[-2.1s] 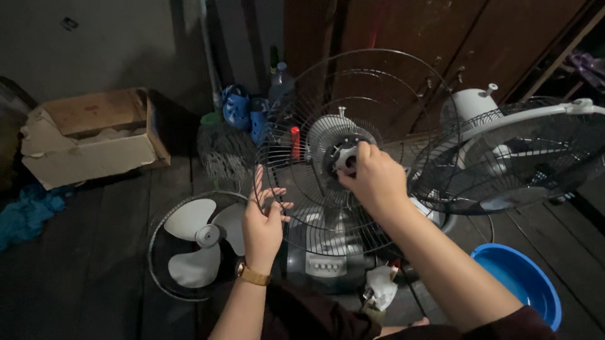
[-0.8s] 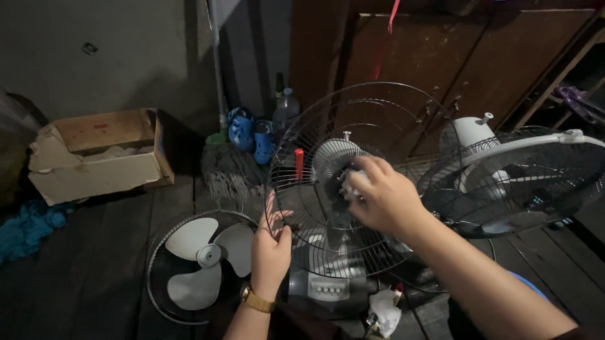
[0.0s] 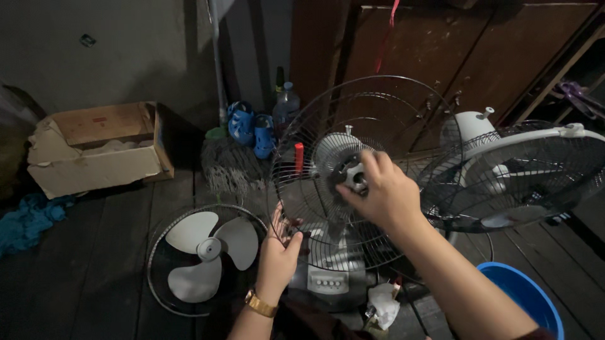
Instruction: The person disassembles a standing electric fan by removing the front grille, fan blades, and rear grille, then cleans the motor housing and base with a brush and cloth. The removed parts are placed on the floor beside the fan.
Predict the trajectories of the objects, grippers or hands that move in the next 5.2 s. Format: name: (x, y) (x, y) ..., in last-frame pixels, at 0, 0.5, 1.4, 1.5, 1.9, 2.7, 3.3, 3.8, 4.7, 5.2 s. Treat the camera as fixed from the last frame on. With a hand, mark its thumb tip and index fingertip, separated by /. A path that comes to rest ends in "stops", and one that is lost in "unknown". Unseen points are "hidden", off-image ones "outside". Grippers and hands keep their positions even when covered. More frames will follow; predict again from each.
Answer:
black wire rear fan grille: (361, 174) (364, 173) (366, 173) (367, 174) (362, 175) (365, 170) (363, 177) (383, 210) (209, 247) (208, 242)
white plastic lock nut: (358, 178) (356, 175) (356, 178) (355, 179) (356, 179) (359, 175) (362, 181) (407, 226) hidden hidden
paintbrush with red-tipped handle: (389, 298) (389, 298) (389, 298) (389, 298) (389, 298) (389, 298) (389, 298) (389, 298) (389, 298) (395, 282)
left hand: (300, 233)/(283, 200) (298, 236)/(288, 205) (309, 252)/(294, 214) (312, 256)/(297, 215) (309, 252)/(293, 214) (307, 251)/(294, 211) (307, 252)/(294, 211) (305, 272)/(295, 235) (201, 298)/(187, 288) (201, 286)/(176, 300)
right hand: (345, 190)/(362, 158) (355, 201)/(344, 193) (345, 188)/(362, 167) (348, 190)/(355, 171) (354, 202)/(357, 172) (351, 207)/(346, 196) (361, 200)/(350, 190) (419, 240)/(417, 231) (261, 267)/(259, 262) (391, 271)/(402, 278)

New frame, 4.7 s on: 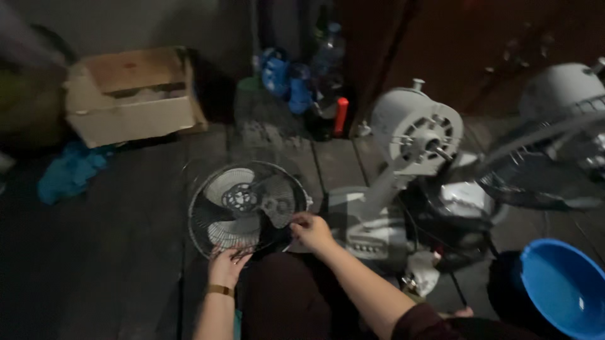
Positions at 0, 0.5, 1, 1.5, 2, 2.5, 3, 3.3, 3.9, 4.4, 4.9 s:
paintbrush with red-tipped handle: (425, 272) (437, 257) (447, 243) (516, 231) (538, 241) (541, 236) outside (598, 202) (579, 204) (546, 224) (517, 214)
crumpled white cloth: (423, 272) (423, 272) (423, 272) (423, 272) (424, 268) (449, 283) (449, 288) stops
left hand: (234, 249)/(221, 237) (235, 239)/(211, 249) (412, 198)/(371, 143) (431, 187)/(397, 155) (418, 299)/(423, 288) (441, 295)/(453, 274) (454, 168)/(418, 110) (419, 139)/(437, 106) (433, 160)/(427, 121) (400, 220)/(360, 171) (412, 184)/(398, 173)
right hand: (293, 226)/(292, 221) (428, 241)/(439, 249) (435, 223)/(445, 225) (505, 217)/(504, 221) (535, 231)/(530, 231) (524, 229)/(521, 225) (553, 195)/(548, 175) (507, 181)/(507, 172) (503, 183)/(503, 186) (468, 208)/(469, 199) (448, 201)/(453, 194)

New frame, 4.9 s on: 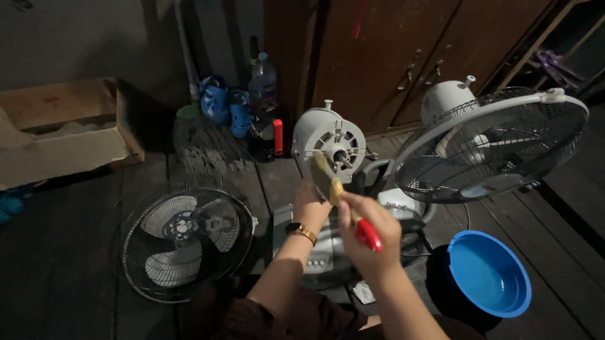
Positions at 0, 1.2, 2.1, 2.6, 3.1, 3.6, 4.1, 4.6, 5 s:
paintbrush with red-tipped handle: (342, 199) (388, 138) (364, 216) (353, 226) (342, 235) (349, 212) (336, 210) (429, 248) (425, 252)
white fan body with exposed motor and grey base: (321, 192) (321, 192) (321, 192) (321, 192) (321, 192) (321, 193) (322, 179) (321, 181) (323, 185)
assembled fan with white-rimmed grille: (480, 152) (480, 152) (480, 152) (480, 152) (480, 152) (480, 152) (480, 152) (483, 153) (486, 164)
left hand: (335, 192)/(323, 185) (335, 197)/(317, 194) (308, 218)/(301, 216) (303, 223)/(307, 203) (290, 222)/(296, 199) (324, 212)/(311, 188) (313, 202)/(295, 175) (325, 199)/(305, 177) (326, 201)/(314, 184)
right hand: (341, 201)/(344, 194) (382, 145)/(385, 139) (372, 221)/(366, 221) (354, 225)/(351, 226) (345, 234)/(346, 232) (347, 215)/(350, 209) (335, 213)/(337, 210) (384, 227)/(386, 223) (387, 220)/(392, 219)

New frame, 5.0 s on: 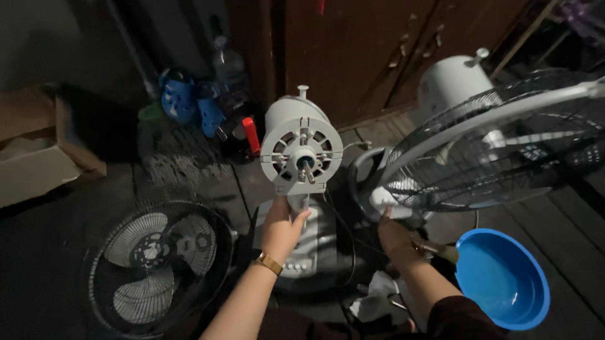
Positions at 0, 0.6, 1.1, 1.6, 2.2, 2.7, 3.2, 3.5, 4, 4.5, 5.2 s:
paintbrush with red-tipped handle: (428, 247) (407, 209) (403, 204) (380, 216) (332, 250) (330, 216) (332, 266) (335, 218) (340, 283) (355, 264) (320, 261)
assembled fan with white-rimmed grille: (493, 149) (467, 101) (469, 97) (461, 107) stops
left hand: (308, 212)/(292, 192) (305, 213)/(291, 207) (306, 215)/(294, 210) (278, 249)/(257, 229) (279, 254)/(274, 243) (277, 253)/(268, 241) (273, 254)/(262, 237) (268, 253)/(252, 237) (261, 258)/(258, 246) (284, 263)/(278, 247) (280, 263)/(278, 247)
right hand: (384, 215)/(389, 212) (371, 183)/(377, 175) (366, 181)/(370, 178) (369, 217)/(375, 219) (332, 252)/(333, 246) (328, 219)/(333, 216) (335, 259)/(334, 260) (335, 224)/(333, 218) (341, 299)/(336, 289) (345, 267)/(356, 267) (318, 264)/(314, 259)

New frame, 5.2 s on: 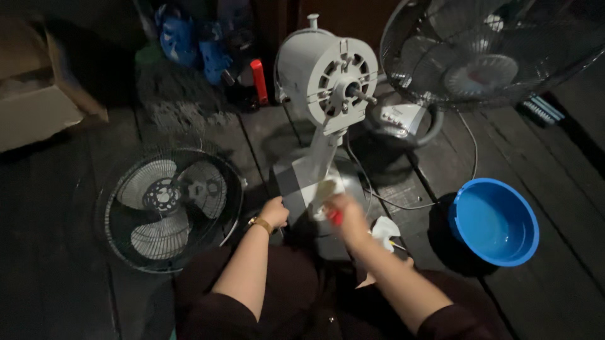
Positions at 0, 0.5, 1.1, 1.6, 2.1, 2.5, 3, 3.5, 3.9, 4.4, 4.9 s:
paintbrush with red-tipped handle: (330, 203) (327, 210) (317, 221) (313, 241) (347, 199) (328, 217) (325, 207) (328, 205) (316, 213) (324, 206) (322, 204)
left hand: (286, 209)/(284, 195) (286, 209)/(285, 196) (286, 207)/(286, 195) (283, 206)/(282, 195) (282, 205)/(281, 196) (282, 204)/(280, 194) (281, 203)/(280, 194) (282, 183)/(282, 183) (282, 178)/(280, 181) stops
right hand: (328, 205)/(324, 202) (329, 205)/(323, 205) (317, 224)/(317, 219) (313, 258)/(311, 250) (345, 204)/(342, 196) (326, 219)/(325, 216) (327, 211)/(322, 203) (335, 212)/(328, 201) (321, 221)/(318, 207) (326, 211)/(326, 205) (320, 212)/(319, 206)

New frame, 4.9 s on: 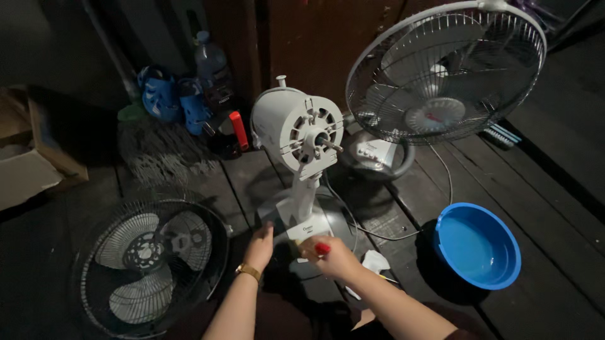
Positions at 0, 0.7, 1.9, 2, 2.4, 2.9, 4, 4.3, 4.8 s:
paintbrush with red-tipped handle: (309, 247) (328, 225) (297, 284) (291, 261) (270, 222) (269, 217) (359, 207) (360, 204) (363, 200)
left hand: (270, 225)/(270, 228) (270, 226)/(269, 227) (267, 223)/(267, 224) (263, 223)/(264, 226) (235, 218)/(247, 221) (232, 216)/(244, 214) (321, 197)/(293, 176) (321, 181)/(307, 167) (299, 207)/(294, 172)
right hand: (308, 256)/(306, 251) (332, 224)/(332, 223) (300, 289)/(294, 275) (291, 269)/(289, 265) (269, 230)/(268, 227) (266, 222)/(271, 211) (361, 209)/(360, 206) (361, 201)/(358, 201) (362, 197)/(362, 197)

